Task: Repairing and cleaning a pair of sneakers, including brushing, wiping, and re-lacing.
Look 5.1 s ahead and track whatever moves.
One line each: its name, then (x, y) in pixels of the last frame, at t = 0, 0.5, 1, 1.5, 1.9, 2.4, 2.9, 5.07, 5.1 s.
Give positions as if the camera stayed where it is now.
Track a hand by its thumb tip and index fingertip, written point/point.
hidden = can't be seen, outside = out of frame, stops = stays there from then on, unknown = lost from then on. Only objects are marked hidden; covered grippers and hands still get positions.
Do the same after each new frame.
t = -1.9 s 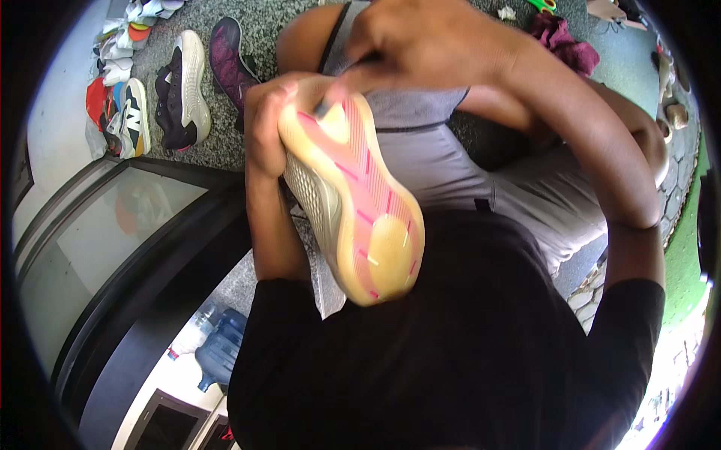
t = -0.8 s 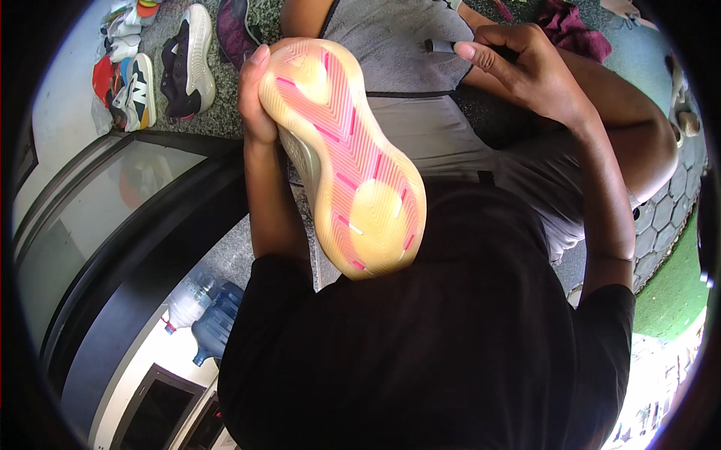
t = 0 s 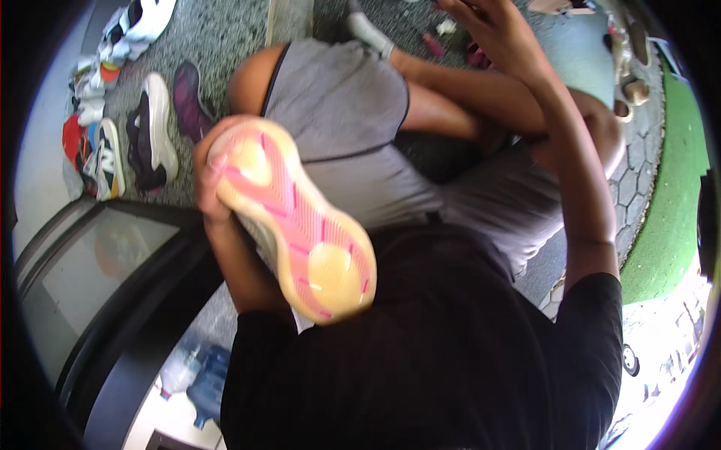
sneaker with yellow and pink sole: (295, 219) (282, 182) (271, 181) (278, 189) (282, 198) (257, 174) (263, 170) (280, 182) (278, 182)
black toothbrush: (355, 50) outside outside (349, 14) (376, 68) (314, 125) (337, 131) (350, 85) (340, 78)
left hand: (211, 161)/(236, 119) (217, 160)/(223, 122) (222, 159)/(226, 121) (204, 162)/(219, 115) (197, 163)/(213, 119) (165, 135)/(182, 96) (178, 131)/(190, 92) (247, 202)/(235, 112) (252, 212)/(233, 113)
right hand: (446, 2)/outside outside outside (373, 35)/(364, 21) (382, 76)/(383, 67) (321, 135)/(347, 135) (327, 143)/(356, 138) (345, 96)/(365, 104) (341, 85)/(357, 94)

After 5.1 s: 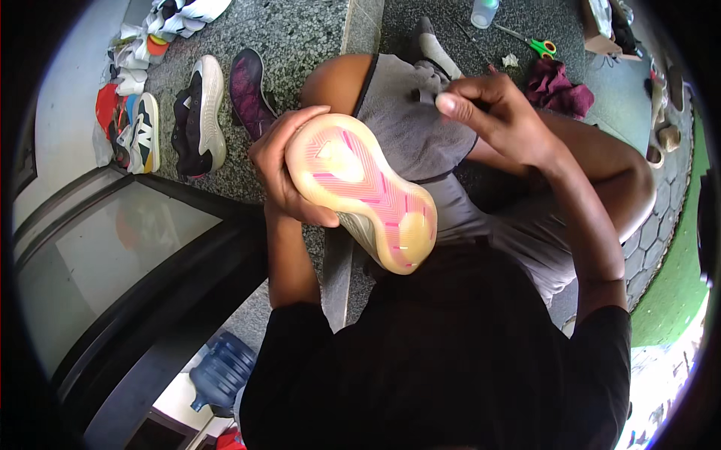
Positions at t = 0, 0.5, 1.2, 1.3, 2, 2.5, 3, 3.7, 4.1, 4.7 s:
sneaker with yellow and pink sole: (360, 191) (362, 199) (366, 190) (368, 185) (370, 193) (370, 193) (365, 199) (361, 208) (375, 205) (374, 204)
black toothbrush: (442, 101) (316, 141) (375, 133) (359, 119) (358, 141) hidden hidden (519, 90) stops
maroon cloth: (559, 89) (559, 89) (559, 89) (559, 89) (559, 89) (559, 89) (543, 86) (376, 170) (396, 133) (378, 159)
left hand: (335, 220)/(316, 107) (275, 139)/(299, 90) (286, 135)/(237, 90) (286, 133)/(254, 81) (288, 138)/(309, 117) (285, 153)/(299, 121) (261, 146)/(310, 119) (292, 142)/(303, 122) (306, 145)/(285, 116) (304, 152)/(289, 127)
right hand: (437, 107)/(444, 116) (294, 110)/(320, 106) (367, 143)/(396, 131) (361, 125)/(386, 119) (348, 148)/(393, 148) (527, 63)/(528, 69) (558, 81)/(567, 80) (362, 213)/(376, 195) (286, 125)/(303, 117) (362, 117)/(368, 103)

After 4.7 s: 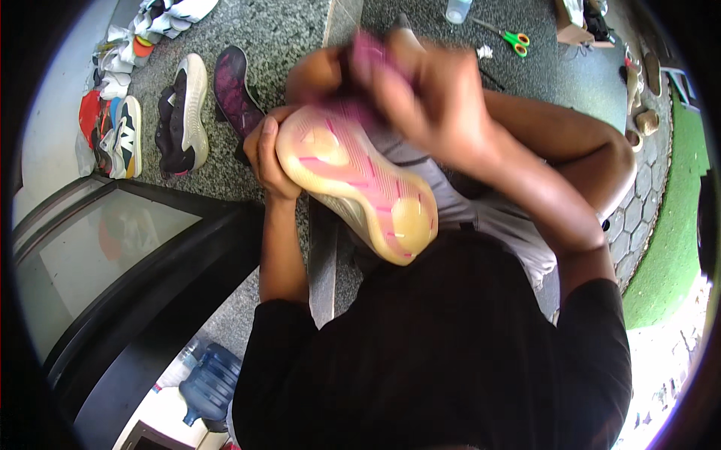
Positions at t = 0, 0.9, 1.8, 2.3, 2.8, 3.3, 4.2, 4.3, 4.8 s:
sneaker with yellow and pink sole: (356, 186) (357, 202) (354, 195) (355, 198) (333, 173) (395, 167) (361, 193) (347, 192) (361, 193)
maroon cloth: (366, 77) (379, 160) (431, 196) (423, 194) (559, 141) (576, 95) (589, 110) (589, 110) (516, 61)
left hand: (286, 138)/(272, 113) (270, 125)/(306, 113) (289, 152)/(307, 112) (294, 158)/(310, 118) (160, 207)/(171, 89) (197, 206)/(219, 34) (189, 232)/(216, 95) (188, 212)/(204, 103) (287, 145)/(303, 113)
right hand: (344, 91)/(349, 81) (358, 203)/(370, 188) (401, 206)/(409, 193) (408, 234)/(412, 222) (548, 111)/(554, 119) (566, 76)/(573, 86) (526, 101)/(532, 89) (486, 143)/(489, 122) (525, 58)/(526, 51)

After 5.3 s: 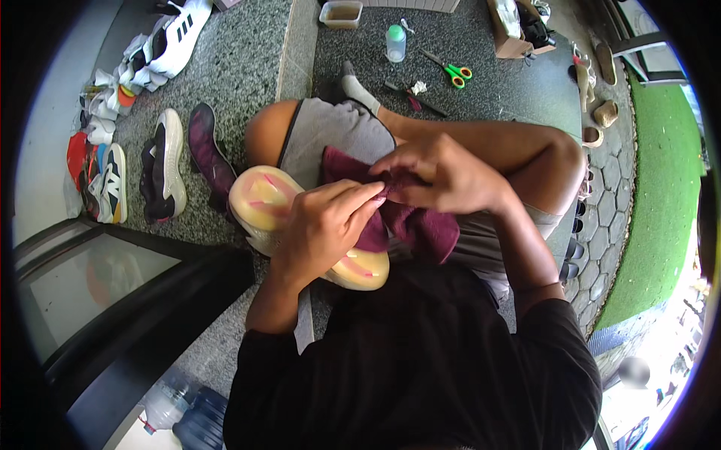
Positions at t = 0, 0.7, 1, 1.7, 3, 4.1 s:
maroon cloth: (394, 211) (379, 230) (360, 189) (418, 166) (441, 174) (441, 174)
pink-handled screwdriver: (410, 97) hidden hidden hidden (417, 148) (400, 130)
small white tissue wad: (419, 87) hidden hidden (420, 93) (359, 169) (360, 165)
left hand: (378, 208)/(381, 182) (348, 173)/(363, 171) (303, 153)/(353, 145) (421, 221)/(415, 205) (357, 173)/(344, 173) (348, 170)/(352, 160)
right hand: (400, 186)/(385, 172) (423, 100)/(423, 90) (417, 82)/(428, 88) (419, 87)/(423, 77) (374, 179)/(376, 156) (378, 168)/(374, 159)

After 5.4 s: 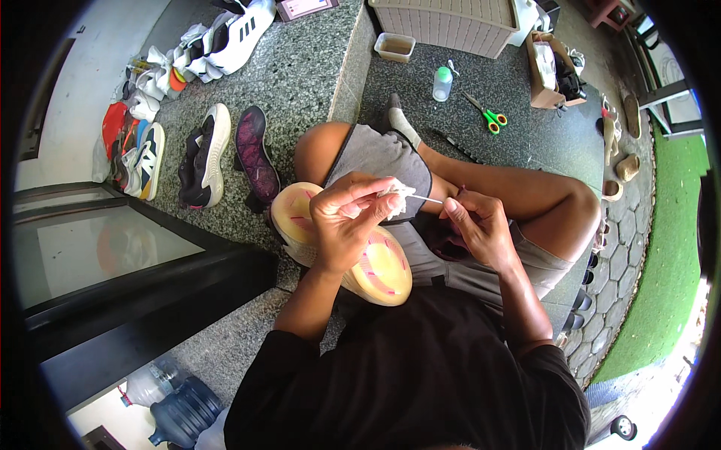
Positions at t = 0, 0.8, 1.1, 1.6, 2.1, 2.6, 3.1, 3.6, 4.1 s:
sneaker with yellow and pink sole: (340, 245) (340, 245) (340, 245) (333, 252) (332, 257) (332, 256) (333, 254) stops
pink-handled screwdriver: (448, 205) (439, 281) (437, 281) (433, 246) (402, 207) (404, 192) (405, 200) stops
small white tissue wad: (394, 198) (432, 261) (428, 251) (400, 233) (340, 212) (330, 210) stops
left hand: (396, 201)/(394, 183) (434, 259)/(431, 242) (395, 252)/(403, 222) (260, 209)/(275, 186) (258, 214)/(278, 186) (263, 214)/(283, 186) (270, 210)/(286, 183) stops
right hand: (447, 201)/(447, 217) (446, 263)/(412, 236) (436, 247)/(422, 232) (409, 235)/(396, 232) (352, 214)/(345, 207) (348, 214)/(348, 209) (349, 217)/(352, 212) (346, 214)/(347, 208) (349, 215)/(353, 210)

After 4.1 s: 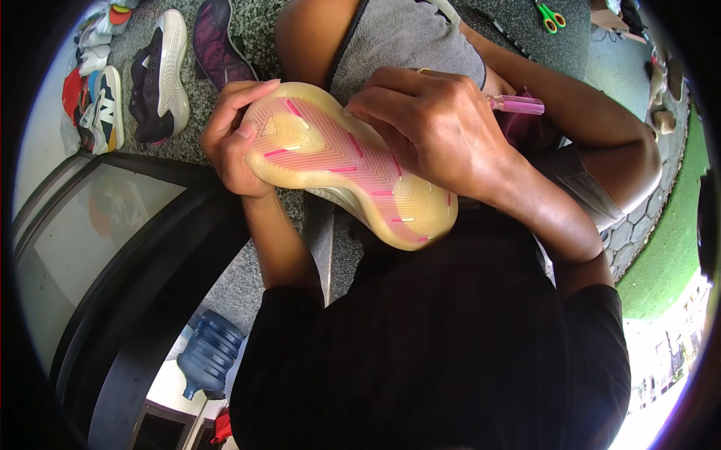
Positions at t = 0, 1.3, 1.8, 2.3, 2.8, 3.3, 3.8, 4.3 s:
sneaker with yellow and pink sole: (349, 166) (354, 174) (356, 173) (353, 170) (360, 182) (380, 176) (427, 192) (471, 213)
pink-handled screwdriver: (464, 105) (483, 112) (427, 79) (439, 75) (419, 71) (513, 111) (547, 136) (569, 165)
small white tissue wad: (347, 112) (400, 101) (299, 123) (309, 111) (305, 145) (376, 131) (394, 159) (444, 171)
left hand: (244, 130)/(267, 80) (244, 132)/(270, 84) (259, 128)/(284, 76) (264, 118)/(290, 71) (270, 127)/(292, 83) (298, 151)/(309, 54) (352, 169)/(362, 56) (367, 308)/(394, 64)
right hand: (376, 122)/(382, 114) (416, 108)/(408, 93) (323, 136)/(332, 111) (341, 123)/(347, 98) (324, 137)/(313, 122) (414, 131)/(400, 109) (432, 169)/(420, 139) (469, 175)/(474, 158)

